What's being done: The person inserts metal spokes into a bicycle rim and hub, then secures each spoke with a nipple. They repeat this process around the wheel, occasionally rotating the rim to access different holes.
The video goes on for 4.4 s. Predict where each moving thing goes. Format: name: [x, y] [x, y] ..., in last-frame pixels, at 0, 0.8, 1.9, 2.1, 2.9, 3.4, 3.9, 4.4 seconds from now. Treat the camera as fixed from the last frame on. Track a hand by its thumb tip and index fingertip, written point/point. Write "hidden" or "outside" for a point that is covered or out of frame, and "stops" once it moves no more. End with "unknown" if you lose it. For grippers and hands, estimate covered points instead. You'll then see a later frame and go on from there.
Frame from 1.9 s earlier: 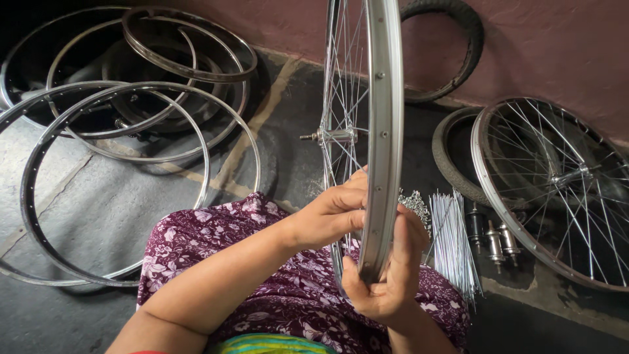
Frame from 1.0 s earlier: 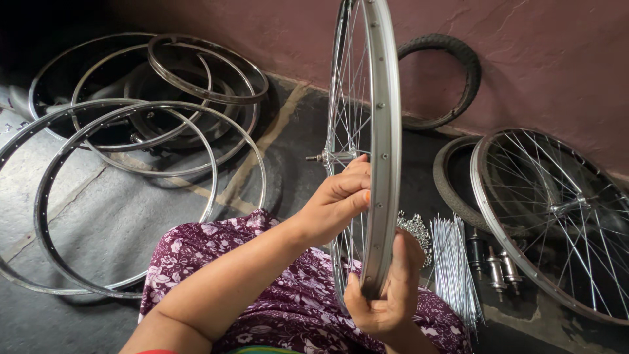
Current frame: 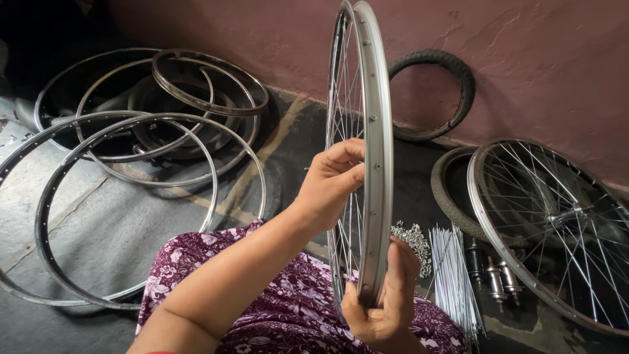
partly laced silver bicycle wheel: [358, 162] [361, 165] [364, 164] [363, 164] [352, 162] [325, 148] [324, 146] [346, 152]
left hand: [369, 167]/[375, 160] [364, 128]/[364, 116] [365, 117]/[382, 120] [366, 121]/[379, 116] [361, 201]/[330, 123] [253, 178]/[260, 104] [240, 179]/[251, 113] [243, 177]/[257, 121]
right hand: [353, 285]/[396, 244] [355, 284]/[397, 244] [355, 286]/[396, 245] [357, 285]/[400, 244] [328, 294]/[374, 252] [457, 216]/[464, 208] [424, 250]/[433, 247] [367, 196]/[378, 166]

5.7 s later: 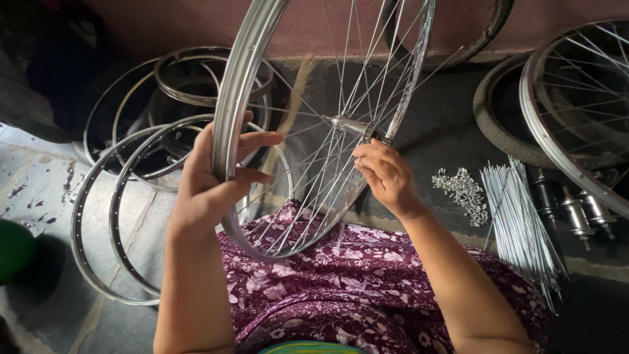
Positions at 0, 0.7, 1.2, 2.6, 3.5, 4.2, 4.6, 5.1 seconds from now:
partly laced silver bicycle wheel: [336, 124] [315, 132] [295, 151] [265, 152] [270, 112] [277, 131] [305, 139] [313, 149]
thin metal spoke: [362, 157] [299, 155] [304, 169] hidden hidden hidden hidden [310, 209]
thin metal spoke: [421, 87] [406, 108] [374, 134] [333, 113] [313, 81] [311, 56] [330, 28] [331, 22]
small silver spoke nipple: hidden hidden hidden hidden hidden [374, 240] [347, 271] [301, 324]
left hand: [247, 179]/[240, 112] [254, 212]/[259, 161] [247, 241]/[259, 194] [252, 204]/[265, 167] [240, 201]/[265, 165] [283, 212]/[293, 185] [311, 237]/[309, 215] [323, 231]/[335, 229]
right hand: [354, 166]/[357, 161] [330, 163]/[297, 146] [329, 154]/[339, 160] [324, 164]/[320, 151] [430, 178]/[437, 181] [386, 233]/[384, 230] [290, 305]/[291, 299] [303, 328]/[301, 319]

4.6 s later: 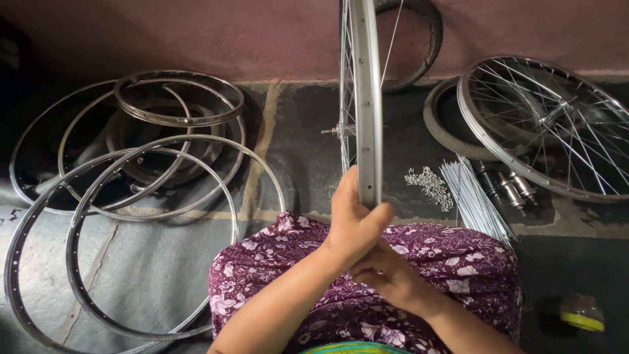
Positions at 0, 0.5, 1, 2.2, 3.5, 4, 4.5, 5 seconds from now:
partly laced silver bicycle wheel: [362, 130] [368, 138] [369, 140] [364, 138] [365, 138] [367, 137] [372, 130] [376, 130]
thin metal spoke: [392, 41] [391, 37] [412, 55] [405, 51] [407, 46] [407, 50] [414, 57] [424, 67]
small silver spoke nipple: [389, 246] [375, 291] [380, 299] [400, 203] [402, 208] hidden hidden hidden
left hand: [388, 205]/[383, 187] [388, 202]/[394, 201] [398, 210]/[402, 206] [390, 208]/[395, 206] [395, 207]/[403, 202] [393, 208]/[406, 207] [395, 209]/[401, 218] [396, 204]/[400, 212]
right hand: [353, 282]/[352, 277] [377, 293]/[375, 285] [381, 301]/[381, 296] [405, 210]/[402, 202] [405, 229]/[401, 214] [439, 239]/[460, 205] [382, 262]/[406, 240] [378, 264]/[405, 250]

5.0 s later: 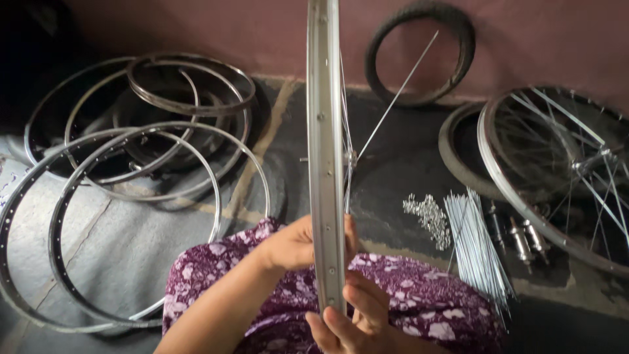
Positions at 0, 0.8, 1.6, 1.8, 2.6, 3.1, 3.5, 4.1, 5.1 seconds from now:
partly laced silver bicycle wheel: [332, 159] [325, 159] [316, 145] [311, 147] [282, 166] [296, 162] [291, 167] [294, 164] [307, 162]
thin metal spoke: [397, 95] [398, 94] [417, 99] [407, 127] [273, 180] [273, 164] [251, 175] [252, 183] [283, 166]
left hand: [329, 254]/[340, 261] [321, 258]/[325, 257] [269, 241]/[271, 207] [225, 230]/[237, 200] [219, 249]/[224, 217] [220, 257]/[229, 230] [217, 261]/[214, 246] [219, 267]/[214, 253] [233, 268]/[240, 252]
right hand: [310, 312]/[329, 311] [301, 314]/[316, 326] [290, 304]/[281, 281] [354, 195]/[376, 170] [276, 188]/[253, 172] [293, 165]/[304, 163] [258, 201]/[254, 175] [260, 203]/[248, 178] [305, 149]/[299, 153]

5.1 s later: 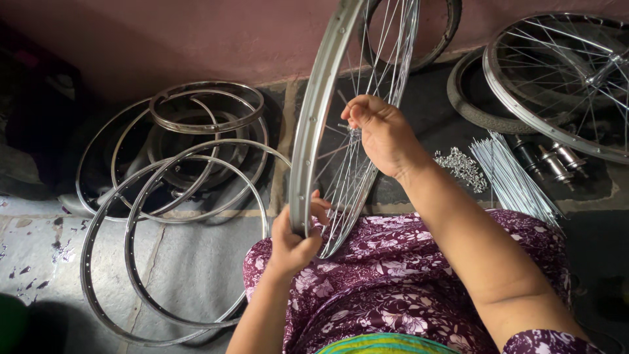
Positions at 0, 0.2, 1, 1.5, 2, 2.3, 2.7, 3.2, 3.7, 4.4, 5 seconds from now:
partly laced silver bicycle wheel: [354, 126] [351, 127] [344, 121] [339, 111] [338, 108] [343, 109] [362, 130] [376, 128] [364, 131] [361, 132] [358, 130]
thin metal spoke: [340, 130] [345, 140] hidden hidden hidden hidden hidden [386, 167] [381, 174] [386, 177] [388, 175]
small silver spoke nipple: hidden hidden hidden hidden hidden [426, 161] [414, 200] [394, 268] [399, 275] [410, 187] [407, 181]
left hand: [314, 233]/[318, 216] [335, 243]/[333, 218] [319, 210]/[321, 167] [328, 221]/[331, 185] [325, 212]/[329, 176] [340, 204]/[342, 162] [415, 208]/[411, 175] [406, 188]/[414, 183] [398, 187]/[404, 185] [403, 185]/[408, 180] [403, 182]/[408, 179]
right hand: [357, 110]/[351, 115] [355, 123]/[348, 124] [454, 138]/[453, 132] [449, 162]/[450, 163] [446, 148]/[446, 146] [431, 164]/[429, 160] [393, 270]/[389, 269] [400, 272]/[394, 270] [400, 278]/[395, 274] [419, 191]/[416, 183] [412, 188]/[409, 180]

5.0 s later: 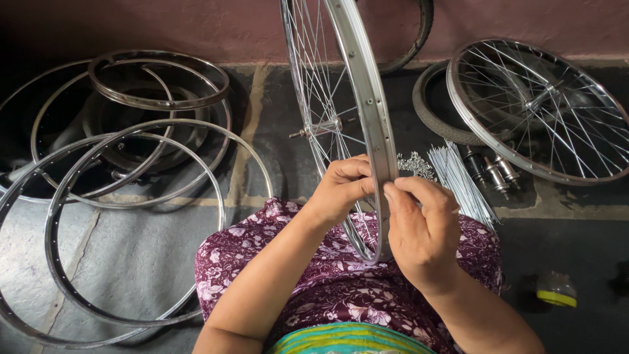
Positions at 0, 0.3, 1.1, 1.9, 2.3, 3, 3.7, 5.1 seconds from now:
partly laced silver bicycle wheel: [340, 126] [340, 125] [340, 123] [342, 114] [337, 115] [342, 104] [309, 93] [275, 76]
left hand: [377, 183]/[383, 181] [377, 184]/[383, 180] [378, 191]/[390, 190] [373, 196]/[380, 194] [371, 192]/[366, 201] [356, 168]/[363, 148] [216, 141]/[209, 95] [193, 103]/[171, 79]
right hand: [391, 191]/[390, 183] [385, 186]/[387, 181] [393, 220]/[398, 192] [363, 259]/[388, 248] [354, 256]/[366, 270] [363, 248]/[392, 225] [366, 141]/[372, 111] [321, 93]/[326, 94]

